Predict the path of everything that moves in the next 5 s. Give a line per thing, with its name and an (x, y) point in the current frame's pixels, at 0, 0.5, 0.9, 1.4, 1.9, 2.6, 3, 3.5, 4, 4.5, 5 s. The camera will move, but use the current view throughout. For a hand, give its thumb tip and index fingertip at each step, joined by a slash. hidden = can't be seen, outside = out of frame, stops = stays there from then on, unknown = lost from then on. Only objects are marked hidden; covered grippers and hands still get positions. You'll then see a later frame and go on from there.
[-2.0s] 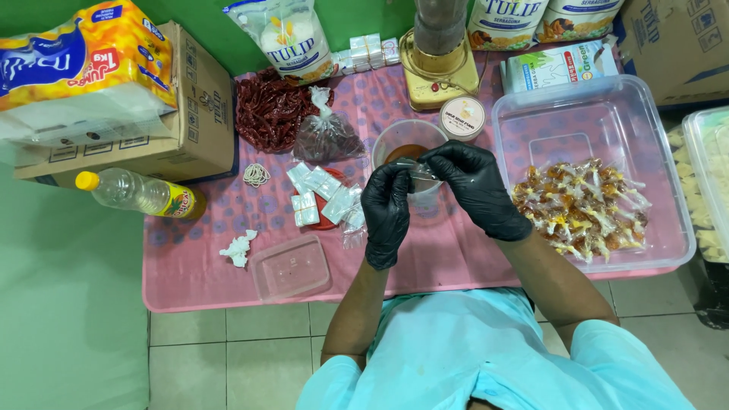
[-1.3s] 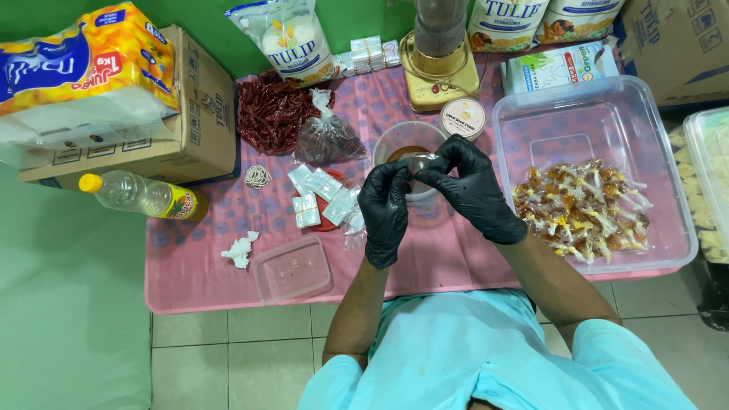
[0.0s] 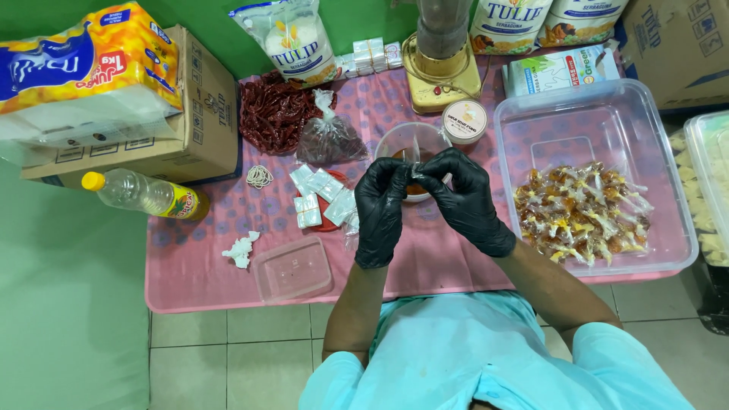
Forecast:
small clear plastic bag: (415, 163) (417, 163) (419, 171) (418, 169) (414, 156) (411, 160) (409, 163) (416, 180) (413, 170) stops
left hand: (407, 166)/(407, 167) (406, 165)/(407, 165) (417, 163)/(409, 158) (412, 163)/(410, 159) (411, 167)/(408, 168) (417, 167)/(412, 161) (397, 169)/(394, 164) (402, 172)/(402, 160) (414, 174)/(411, 166) (421, 183)/(409, 162) (408, 175)/(402, 162)
right hand: (414, 173)/(420, 172) (429, 164)/(427, 161) (425, 165)/(429, 153) (419, 171)/(430, 167) (412, 172)/(419, 169) (426, 158)/(425, 161) (427, 159)/(424, 170) (412, 180)/(420, 156) (420, 166)/(423, 161) (424, 169)/(419, 179) (420, 171)/(411, 179)

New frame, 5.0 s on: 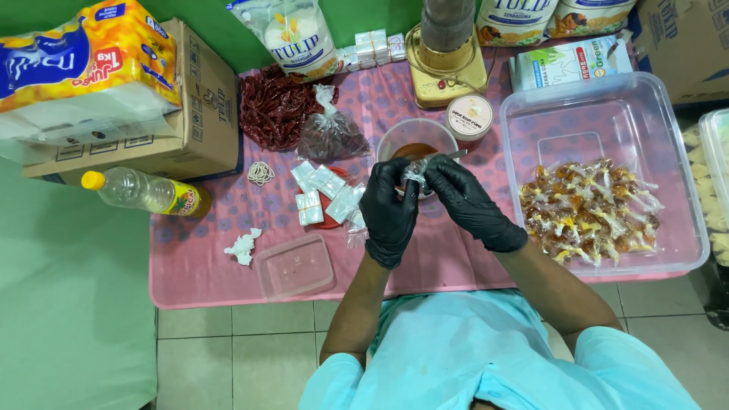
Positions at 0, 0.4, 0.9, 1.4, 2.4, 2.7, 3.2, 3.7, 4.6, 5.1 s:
small clear plastic bag: (417, 172) (425, 170) (419, 167) (414, 163) (429, 169) (432, 172) (426, 166) (418, 171) (401, 170) (407, 169)
left hand: (412, 172)/(406, 160) (421, 173)/(418, 168) (405, 169)/(403, 162) (402, 165)/(401, 164) (421, 169)/(421, 166) (424, 175)/(429, 161) (414, 158)/(411, 159) (439, 176)/(434, 146) (417, 160)/(410, 147) (423, 164)/(409, 145)
right hand: (424, 169)/(415, 176) (428, 162)/(426, 166) (427, 166)/(430, 167) (436, 180)/(424, 169) (432, 184)/(437, 171) (441, 176)/(434, 161) (436, 183)/(440, 176) (432, 181)/(432, 168) (458, 149)/(458, 134) (433, 152)/(434, 142)

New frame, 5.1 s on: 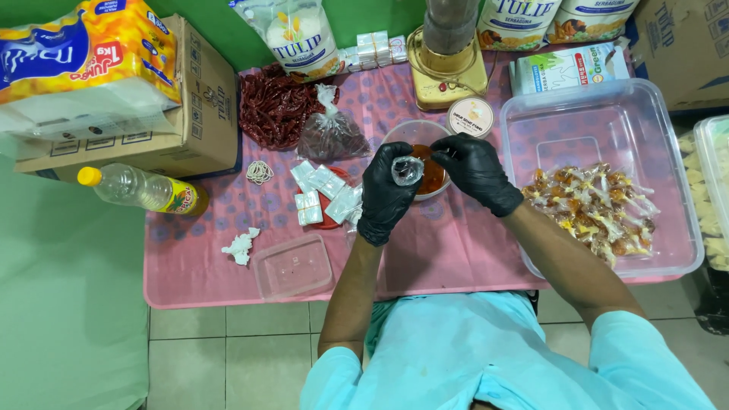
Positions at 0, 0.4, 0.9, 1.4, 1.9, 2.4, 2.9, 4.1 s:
small clear plastic bag: (407, 171) (399, 165) (395, 166) (388, 166) (376, 163) (375, 160) (382, 158) (400, 154)
long metal spoon: (434, 154) (425, 153) (426, 156) (428, 159) (448, 153) (457, 143) (469, 135) (434, 160)
left hand: (423, 165)/(409, 147) (415, 156)/(404, 146) (410, 157)/(400, 150) (405, 156)/(392, 145) (394, 152)/(380, 141) (393, 150)/(378, 140) (396, 150)/(385, 141) (416, 150)/(403, 141)
right hand: (432, 155)/(433, 144) (421, 157)/(420, 143) (422, 143)/(419, 139) (428, 150)/(422, 156) (468, 140)/(463, 148) (493, 131)/(479, 129) (511, 120)/(496, 115) (456, 161)/(447, 154)

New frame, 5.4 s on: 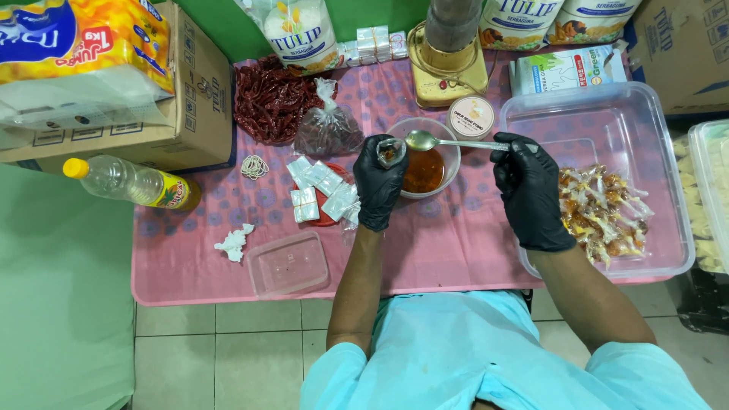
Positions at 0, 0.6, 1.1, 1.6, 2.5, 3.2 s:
small clear plastic bag: (390, 153) (377, 159) (373, 158) (369, 156) (388, 158) (404, 159)
long metal spoon: (469, 143) (442, 155) (435, 160) (451, 151) (477, 138) (447, 151)
left hand: (405, 147)/(393, 140) (393, 151)/(378, 146) (389, 151)/(374, 146) (388, 148)/(374, 143) (402, 151)/(392, 144) (420, 157)/(408, 147)
right hand: (515, 144)/(501, 134) (437, 150)/(436, 144) (452, 147)/(443, 150) (479, 138)/(468, 144) (514, 126)/(501, 124) (474, 141)/(463, 138)

